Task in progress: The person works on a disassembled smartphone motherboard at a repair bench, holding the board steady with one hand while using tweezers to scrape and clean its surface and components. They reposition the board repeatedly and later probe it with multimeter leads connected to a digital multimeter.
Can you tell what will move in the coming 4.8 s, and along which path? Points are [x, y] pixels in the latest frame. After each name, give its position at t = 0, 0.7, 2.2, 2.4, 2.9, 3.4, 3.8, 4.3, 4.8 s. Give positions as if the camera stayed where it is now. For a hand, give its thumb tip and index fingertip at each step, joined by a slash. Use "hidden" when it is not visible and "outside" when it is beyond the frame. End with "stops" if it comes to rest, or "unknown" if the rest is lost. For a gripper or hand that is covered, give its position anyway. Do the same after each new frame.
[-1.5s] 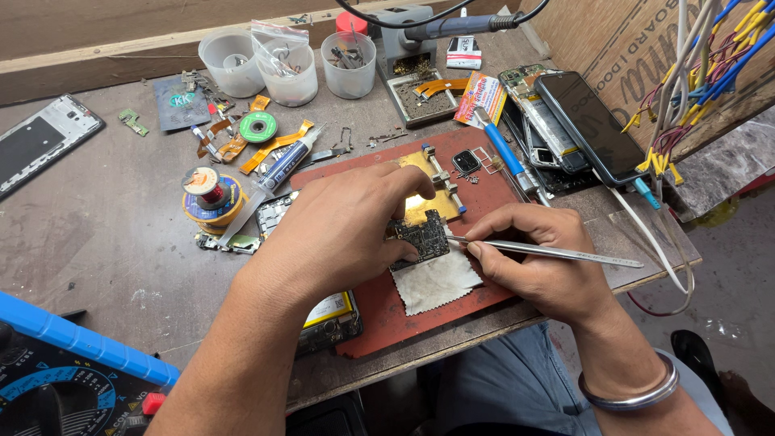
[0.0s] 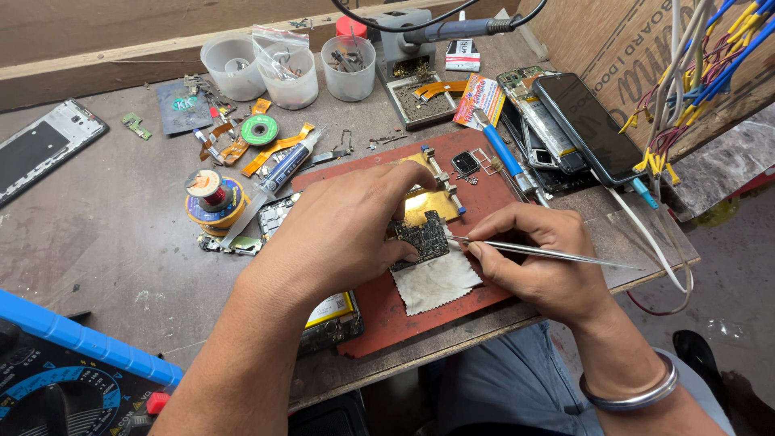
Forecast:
long steel tweezers: [547, 253] [541, 256] [540, 245] [540, 244] [535, 241] stops
left hand: [405, 253]/[422, 183] [404, 253]/[422, 187] [405, 255]/[419, 189] [406, 254]/[425, 179] [407, 251]/[424, 166] [406, 252]/[424, 168] [406, 252]/[425, 170] [405, 251]/[424, 178] [408, 253]/[423, 179]

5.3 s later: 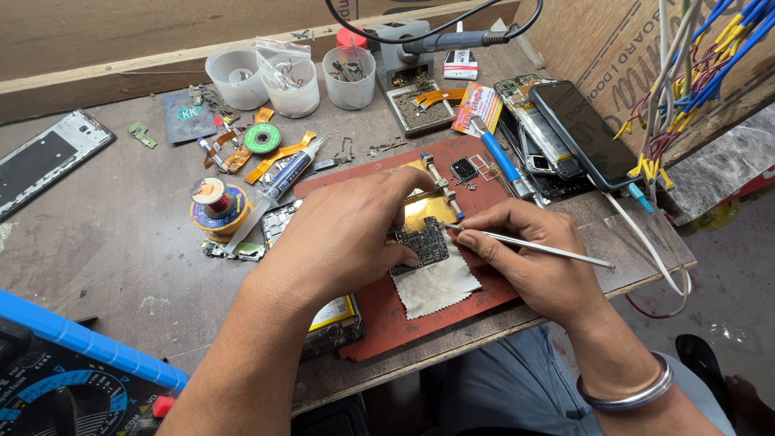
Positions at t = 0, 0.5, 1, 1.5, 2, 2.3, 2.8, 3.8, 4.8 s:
long steel tweezers: [530, 245] [531, 245] [528, 247] [528, 249] [528, 247] [536, 242] [538, 243] [543, 263] [541, 260]
left hand: [408, 258]/[423, 188] [407, 257]/[424, 187] [410, 262]/[426, 180] [405, 258]/[425, 180] [405, 259]/[424, 182] [405, 259]/[423, 182] [413, 259]/[413, 188] [397, 243]/[422, 188] [396, 244]/[423, 188]
right hand: [470, 237]/[465, 232] [471, 238]/[467, 231] [470, 240]/[463, 231] [467, 242]/[462, 233] [468, 241]/[462, 233] [477, 233]/[477, 225] [476, 232]/[480, 224] [476, 263]/[476, 255] [472, 261]/[473, 252]

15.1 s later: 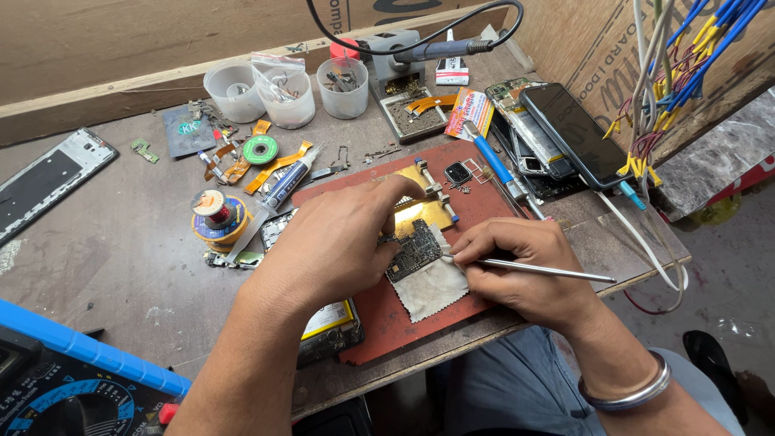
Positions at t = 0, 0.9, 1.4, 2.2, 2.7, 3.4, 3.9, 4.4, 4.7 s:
black smartphone motherboard: [413, 252] [434, 232] [427, 210] [441, 218] [433, 255] [428, 266] [425, 271] [424, 279] [424, 279]
long steel tweezers: [529, 268] [532, 276] [525, 284] [543, 268] [556, 272] stops
small white cleaning cloth: [430, 287] [430, 287] [439, 268] [462, 269] stops
left hand: [389, 247]/[410, 194] [414, 231]/[420, 153] [406, 207]/[402, 128] [415, 214]/[418, 130] [421, 251]/[432, 185] [417, 294]/[444, 213] [411, 310]/[441, 222] [420, 253]/[440, 175] [407, 210]/[415, 156]
right hand: [469, 270]/[463, 257] [470, 245]/[474, 214] [467, 276]/[482, 258] [486, 224]/[504, 221] [499, 226]/[518, 216] [497, 227]/[516, 216] stops

